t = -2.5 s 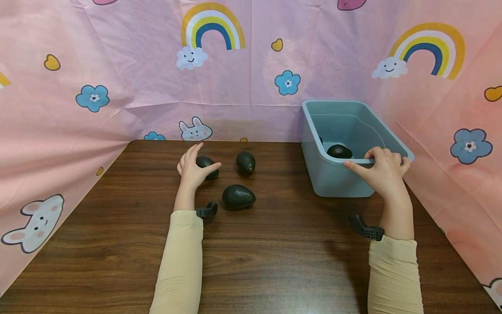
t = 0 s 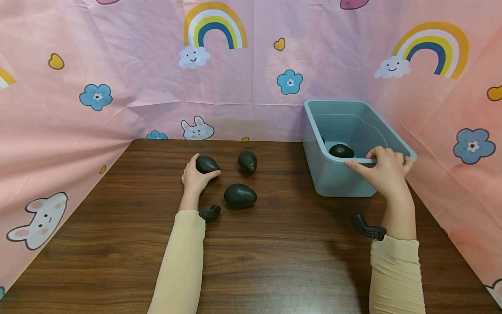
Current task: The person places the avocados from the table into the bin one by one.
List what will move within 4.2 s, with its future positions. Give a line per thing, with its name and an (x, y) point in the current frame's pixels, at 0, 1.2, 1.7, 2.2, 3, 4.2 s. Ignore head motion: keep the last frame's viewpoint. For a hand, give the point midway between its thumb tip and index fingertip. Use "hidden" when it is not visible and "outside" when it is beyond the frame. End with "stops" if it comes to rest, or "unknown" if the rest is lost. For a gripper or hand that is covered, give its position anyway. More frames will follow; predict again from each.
dark green avocado: (207, 166) (205, 162) (204, 156) (204, 152) (210, 145) (220, 141)
left hand: (201, 161) (199, 157) (200, 152) (201, 147) (206, 140) (217, 137)

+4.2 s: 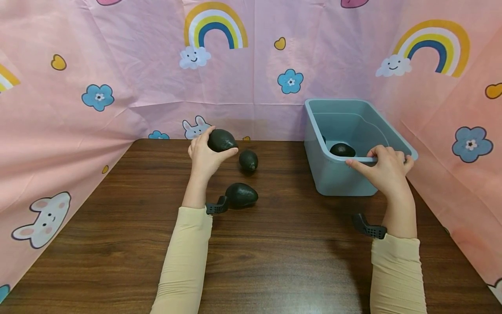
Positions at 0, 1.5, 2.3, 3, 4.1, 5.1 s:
dark green avocado: (222, 141) (246, 145) (275, 153) (294, 147) (317, 135) (330, 134)
left hand: (219, 136) (244, 139) (274, 149) (294, 144) (316, 133) (329, 131)

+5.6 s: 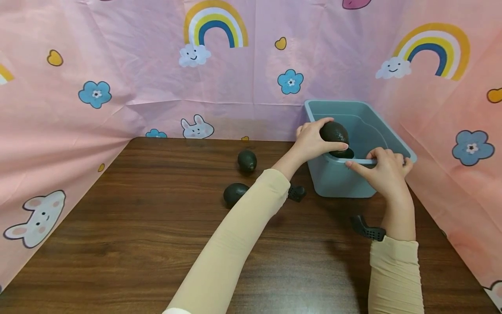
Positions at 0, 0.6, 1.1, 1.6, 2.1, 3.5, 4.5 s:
left hand: (332, 132) (335, 132) (338, 134) (338, 139) (338, 139) (328, 144) (311, 151)

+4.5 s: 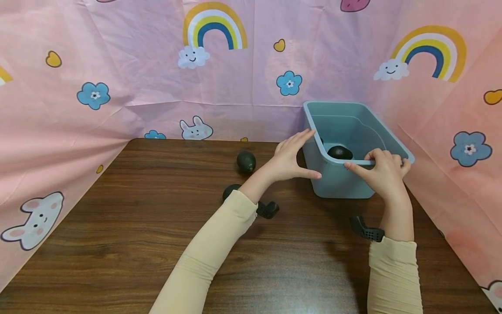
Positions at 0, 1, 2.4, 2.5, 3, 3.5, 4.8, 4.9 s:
left hand: (309, 152) (283, 169) (247, 174) (245, 174) (235, 177) (233, 179) (229, 188) (229, 189)

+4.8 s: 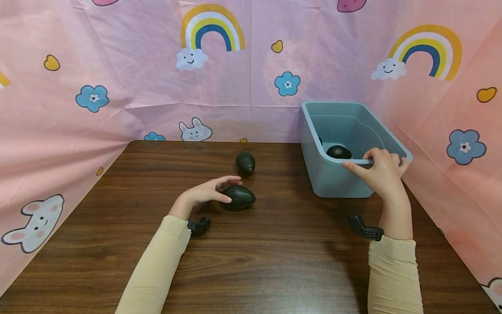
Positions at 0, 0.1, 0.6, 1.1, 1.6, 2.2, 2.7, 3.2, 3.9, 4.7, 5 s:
dark green avocado: (238, 197) (238, 197) (239, 197) (238, 196) (239, 196) (241, 190) (243, 189) (244, 187) (246, 182) (251, 176) (255, 174)
left hand: (229, 189) (228, 190) (232, 193) (233, 194) (234, 195) (235, 190) (238, 190) (240, 188) (242, 181) (247, 175) (251, 173)

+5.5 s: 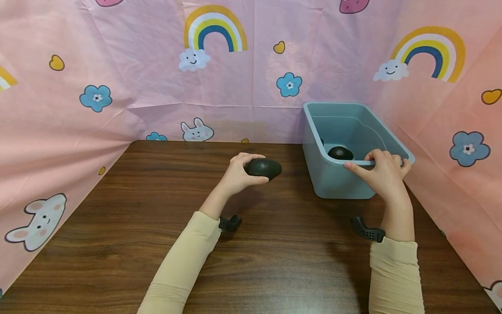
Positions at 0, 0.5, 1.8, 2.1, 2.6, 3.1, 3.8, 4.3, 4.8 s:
dark green avocado: (264, 168) (271, 162) (299, 148) (305, 146) (314, 144) (324, 140) (330, 139) (335, 138) (339, 137)
left hand: (260, 168) (268, 162) (293, 146) (299, 144) (309, 142) (319, 138) (326, 136) (331, 135) (333, 134)

